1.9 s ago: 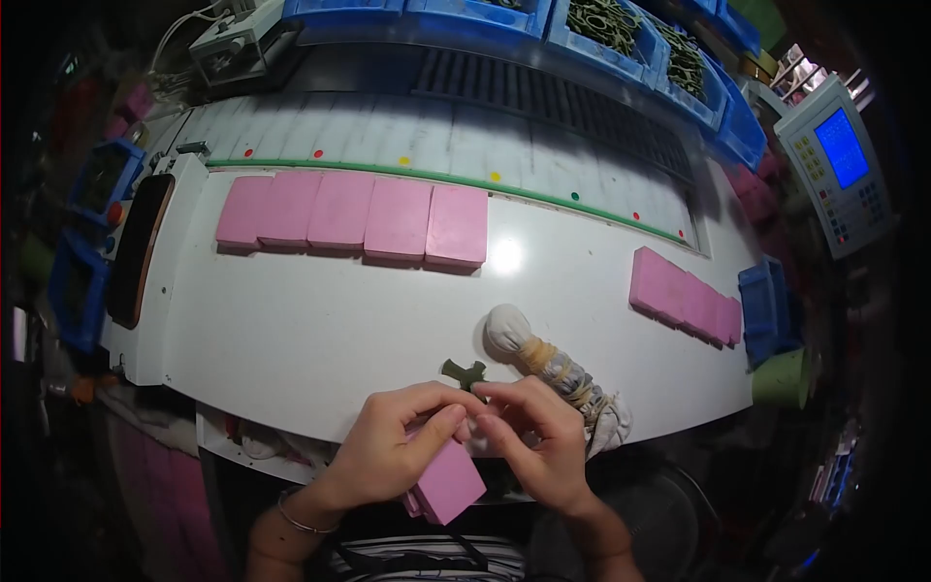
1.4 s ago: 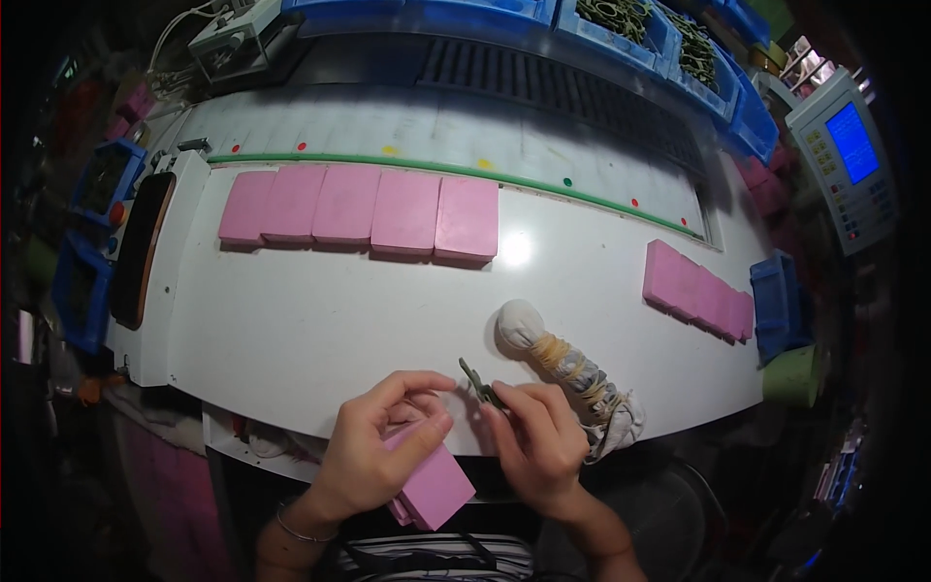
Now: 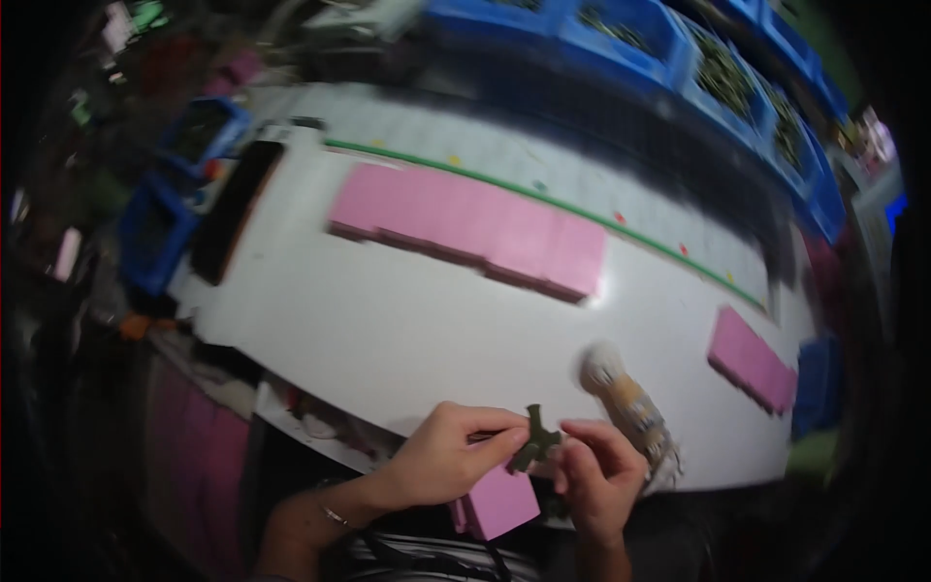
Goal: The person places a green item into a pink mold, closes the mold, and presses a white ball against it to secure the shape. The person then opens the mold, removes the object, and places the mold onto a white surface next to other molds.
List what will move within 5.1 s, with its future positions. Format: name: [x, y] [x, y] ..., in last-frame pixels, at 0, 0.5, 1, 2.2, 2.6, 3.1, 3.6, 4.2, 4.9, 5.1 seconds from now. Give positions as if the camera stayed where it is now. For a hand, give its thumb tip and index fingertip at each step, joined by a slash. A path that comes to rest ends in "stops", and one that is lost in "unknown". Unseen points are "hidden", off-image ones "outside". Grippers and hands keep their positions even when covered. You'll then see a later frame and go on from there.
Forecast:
pink rubber mold with yellow inside: [498, 499] [191, 133] [505, 457] [538, 422] [549, 450] [545, 396] [574, 448] [517, 419] [547, 436] [543, 450]
white ball-headed cloth powder bag: [630, 409] [630, 409] [630, 409] [600, 437] [595, 419] [623, 398] [638, 415] [627, 398] [606, 426] [580, 421]
left hand: [521, 435]/[535, 435] [185, 113]/[206, 115] [457, 337]/[536, 353] [501, 339]/[566, 373] [523, 364]/[575, 408] [560, 398]/[531, 342] [553, 411]/[584, 433] [493, 336]/[551, 367] [531, 359]/[575, 409] [518, 350]/[575, 397]
right hand: [572, 444]/[565, 427] [545, 425]/[537, 412] [536, 442]/[553, 436] [601, 475]/[606, 419] [596, 458]/[593, 406] [623, 441]/[628, 383] [566, 476]/[566, 455] [623, 454]/[616, 393] [581, 462]/[577, 421] [578, 456]/[566, 417]

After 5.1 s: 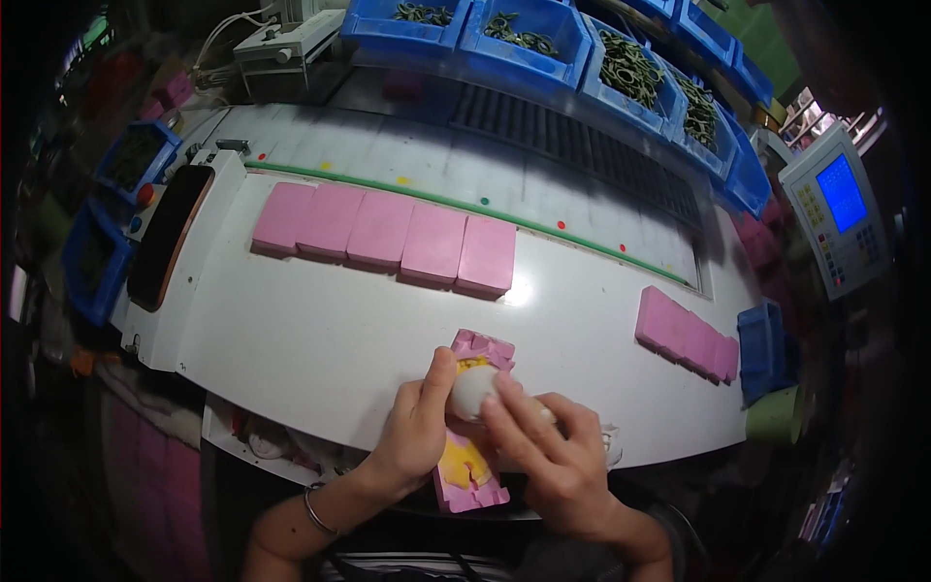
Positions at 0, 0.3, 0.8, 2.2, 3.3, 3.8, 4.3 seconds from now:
pink rubber mold with yellow inside: [470, 434] [475, 432] [475, 425] [504, 407] [288, 100] [288, 86] [288, 86]
pink rubber mold with yellow inside: [487, 256] [487, 256] [487, 256] [487, 256] [487, 256] [493, 276] [500, 356]
white ball-headed cloth powder bag: [506, 404] [520, 403] [579, 407] [618, 334] stops
left hand: [437, 344]/[501, 384] [450, 355]/[498, 383] [443, 350]/[496, 389] [516, 440]/[520, 356] [287, 118]/[273, 104] [426, 235]/[415, 222] [493, 341]/[518, 355]
right hand: [514, 441]/[493, 404] [540, 435]/[514, 394] [559, 431]/[563, 395] [503, 429]/[513, 393] [507, 348]/[520, 279] [487, 324]/[521, 217] [488, 409]/[527, 325]

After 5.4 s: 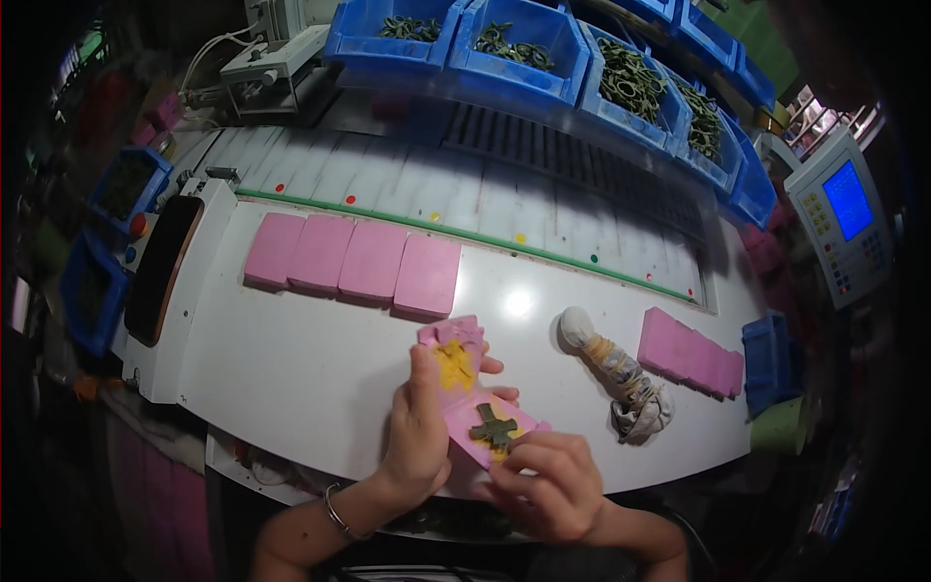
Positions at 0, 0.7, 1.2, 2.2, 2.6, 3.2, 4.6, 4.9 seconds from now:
pink rubber mold with yellow inside: [470, 396] [473, 437] [485, 478] [456, 471] [456, 470] [457, 467] [482, 483] [477, 478]
green wax piece: [493, 429] [482, 398] [518, 450] [487, 460] [491, 448] [491, 443] [513, 480] [507, 463]
left hand: [407, 342]/[481, 349] [429, 367]/[509, 407] [479, 484]/[502, 366] [488, 442]/[502, 417] [492, 424]/[515, 416] [483, 412]/[510, 416] [487, 469]/[523, 401] [498, 449]/[523, 423]
right hand: [482, 480]/[498, 472] [482, 516]/[492, 494] [541, 408]/[505, 425] [504, 433]/[497, 400] [549, 420]/[540, 408] [518, 423]/[515, 414] [531, 398]/[497, 432] [523, 382]/[476, 405]

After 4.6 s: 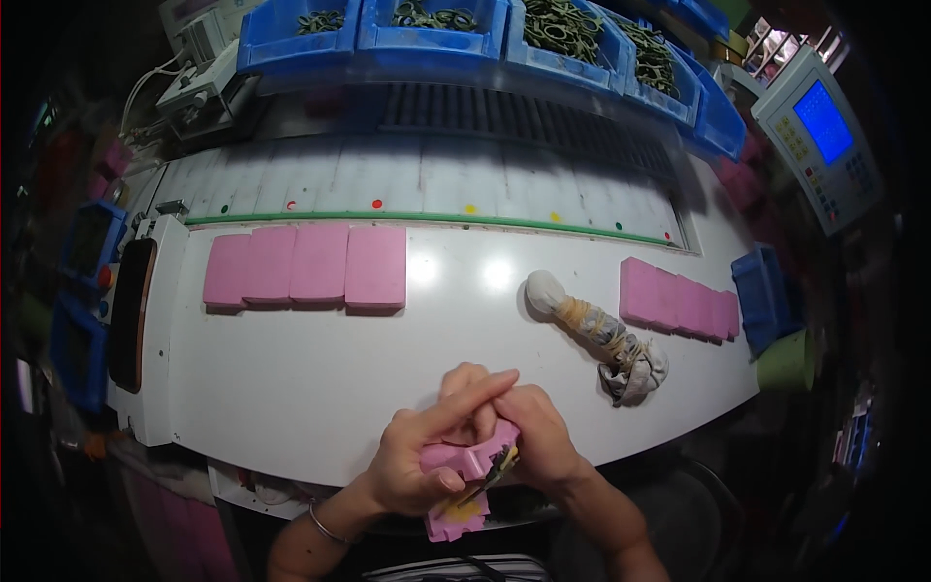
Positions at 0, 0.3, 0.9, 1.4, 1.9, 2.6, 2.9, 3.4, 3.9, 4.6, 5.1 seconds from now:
pink rubber mold with yellow inside: [463, 477] [460, 472] [466, 467] [469, 515] [455, 546] [463, 535] [452, 524] [448, 511] [435, 512] [395, 493] [100, 252]
green wax piece: [495, 470] [488, 452] [515, 434] [478, 439] [497, 481] [504, 484] [487, 452] [485, 460] [470, 469] [426, 437] hidden
left hand: [451, 468]/[497, 383] [468, 442]/[500, 407] [468, 408]/[502, 404] [484, 465]/[491, 456] [476, 480]/[491, 499] [479, 472]/[495, 499] [454, 452]/[482, 483] [460, 460]/[469, 449] [450, 460]/[453, 470] [394, 438]/[403, 441] [65, 240]/[90, 242]
right hand: [502, 380]/[473, 420] [493, 363]/[450, 393] [518, 430]/[527, 401] [492, 468]/[504, 434] [514, 448]/[514, 471] [544, 442]/[527, 484] [544, 419]/[520, 442] [488, 479]/[497, 450] [488, 469]/[481, 437] [490, 439]/[471, 423] [474, 419]/[457, 415]

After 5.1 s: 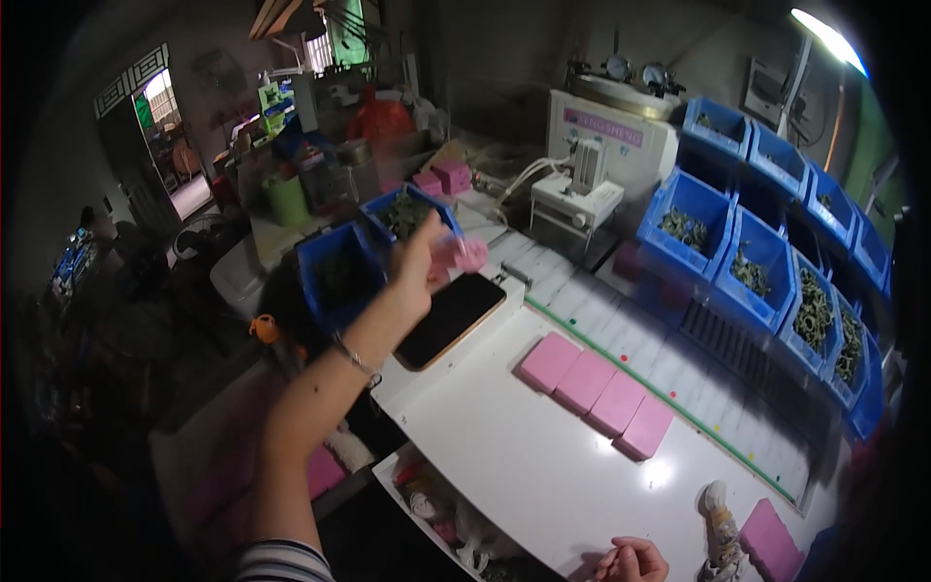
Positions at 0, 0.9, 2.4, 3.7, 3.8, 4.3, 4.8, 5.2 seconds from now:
pink rubber mold with yellow inside: [457, 256] [624, 532] [622, 539] [609, 524] [608, 524] [613, 548] stops
white ball-headed cloth powder bag: [722, 531] [722, 531] [663, 533] [656, 544] [673, 537] [666, 539] [661, 537] [677, 540]
left hand: [432, 217]/[448, 239] [620, 481]/[640, 521] [634, 485]/[648, 510] [614, 468]/[631, 512] [616, 471]/[632, 510] [627, 485]/[637, 521] [626, 488]/[641, 522] [637, 492]/[644, 531]
right hand: [626, 547]/[617, 540] [614, 571]/[629, 563] [646, 562]/[661, 523] [651, 569]/[669, 525] [657, 572]/[670, 528] [639, 558]/[654, 525] [634, 559]/[648, 522] [649, 559]/[660, 527]

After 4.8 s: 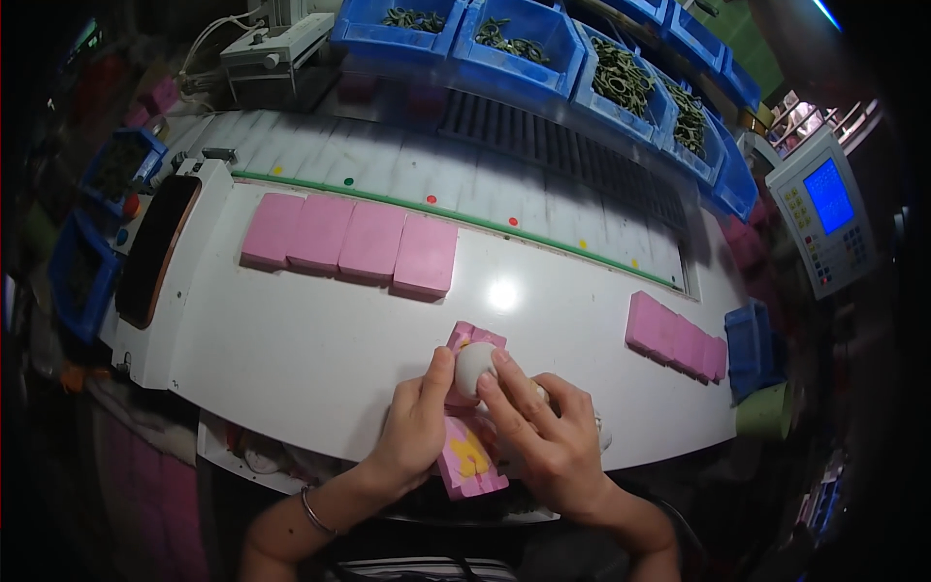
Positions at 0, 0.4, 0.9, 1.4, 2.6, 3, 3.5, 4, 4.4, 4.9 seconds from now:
pink rubber mold with yellow inside: [470, 419] [485, 414] [507, 429] [496, 408] [488, 378] [439, 363] [294, 95] [243, 94] [262, 94] hidden
pink rubber mold: [425, 256] [425, 256] [425, 256] [425, 256] [425, 256] [425, 256] [425, 256] [425, 256] [469, 290] [491, 348]
white ball-headed cloth powder bag: [521, 393] [545, 389] [551, 383] [565, 379] [585, 401] stops
left hand: [438, 345]/[489, 374] [455, 346]/[500, 385] [461, 347]/[508, 383] [449, 347]/[497, 382] [485, 419]/[481, 358] [441, 359]/[464, 332] [301, 134]/[306, 153] [314, 142]/[291, 118] [464, 333]/[480, 278] [484, 338]/[499, 349]
right hand: [508, 423]/[493, 378] [527, 417]/[514, 377] [524, 414]/[521, 364] [557, 413]/[543, 371] [489, 418]/[495, 386] [478, 382]/[482, 359] [456, 388]/[446, 372] [437, 387]/[429, 374] [463, 368]/[487, 317] [471, 388]/[520, 317]

